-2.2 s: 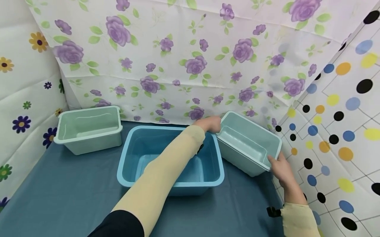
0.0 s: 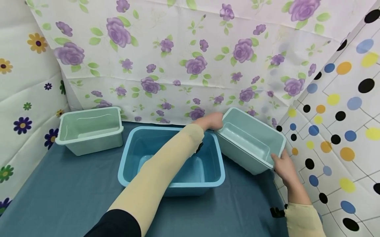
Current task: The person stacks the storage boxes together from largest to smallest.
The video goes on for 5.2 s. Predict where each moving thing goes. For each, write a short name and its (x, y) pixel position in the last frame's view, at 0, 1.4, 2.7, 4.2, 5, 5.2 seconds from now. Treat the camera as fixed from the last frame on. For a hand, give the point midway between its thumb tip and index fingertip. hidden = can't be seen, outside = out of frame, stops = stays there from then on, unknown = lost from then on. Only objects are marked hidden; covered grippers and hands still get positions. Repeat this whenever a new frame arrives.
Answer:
light blue medium storage box: (251, 140) (255, 132) (257, 122) (250, 113) (240, 111) (238, 109)
left hand: (218, 123) (223, 116) (222, 107) (213, 99) (203, 97) (200, 96)
right hand: (272, 148) (280, 140) (285, 128) (279, 120) (271, 115) (269, 114)

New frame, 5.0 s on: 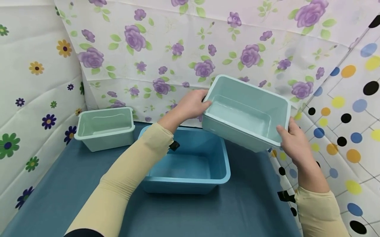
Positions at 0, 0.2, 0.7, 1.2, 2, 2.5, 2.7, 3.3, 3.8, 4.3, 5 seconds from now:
light blue medium storage box: (246, 113) (244, 111) (236, 111) (228, 109) (219, 110) (213, 112) (211, 112) (205, 114) (199, 116) (198, 120) (195, 125)
left hand: (210, 99) (207, 98) (200, 97) (192, 98) (182, 98) (175, 101) (173, 101) (166, 104) (161, 108) (158, 110) (155, 116)
right hand: (277, 117) (274, 116) (268, 113) (261, 112) (253, 112) (248, 114) (247, 114) (240, 114) (237, 115) (235, 118) (232, 120)

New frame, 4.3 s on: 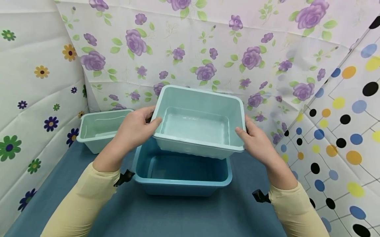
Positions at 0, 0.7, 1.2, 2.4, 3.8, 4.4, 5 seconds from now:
light blue medium storage box: (199, 121) (197, 126) (196, 129) (189, 134) (189, 141) (188, 142) (187, 144)
left hand: (159, 112) (157, 117) (156, 120) (149, 124) (151, 134) stops
right hand: (236, 118) (233, 121) (232, 123) (227, 126) (226, 134) unknown

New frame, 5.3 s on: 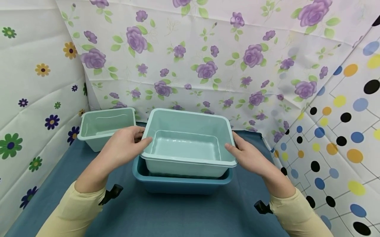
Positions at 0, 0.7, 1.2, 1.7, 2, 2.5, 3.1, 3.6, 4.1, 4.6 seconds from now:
light blue medium storage box: (188, 143) (187, 145) (187, 147) (187, 147) (187, 148) (187, 148) (186, 149) stops
left hand: (150, 135) (149, 137) (150, 142) (151, 142) (151, 144) (150, 143) (149, 143) (148, 145) stops
right hand: (223, 135) (221, 137) (221, 140) (221, 141) (221, 141) (220, 142) (218, 143) (217, 144) stops

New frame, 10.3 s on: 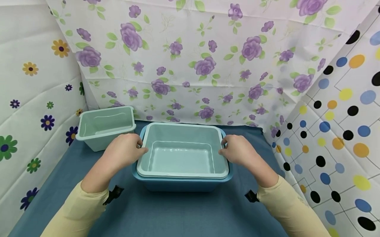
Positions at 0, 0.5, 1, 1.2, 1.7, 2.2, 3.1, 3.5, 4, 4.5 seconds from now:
left hand: (145, 150) (145, 150) (145, 150) (144, 150) (145, 150) (145, 149) (146, 144) (145, 141) (140, 131) (133, 125)
right hand: (217, 148) (217, 149) (217, 149) (217, 149) (217, 149) (218, 147) (217, 144) (216, 139) (208, 136) (201, 134)

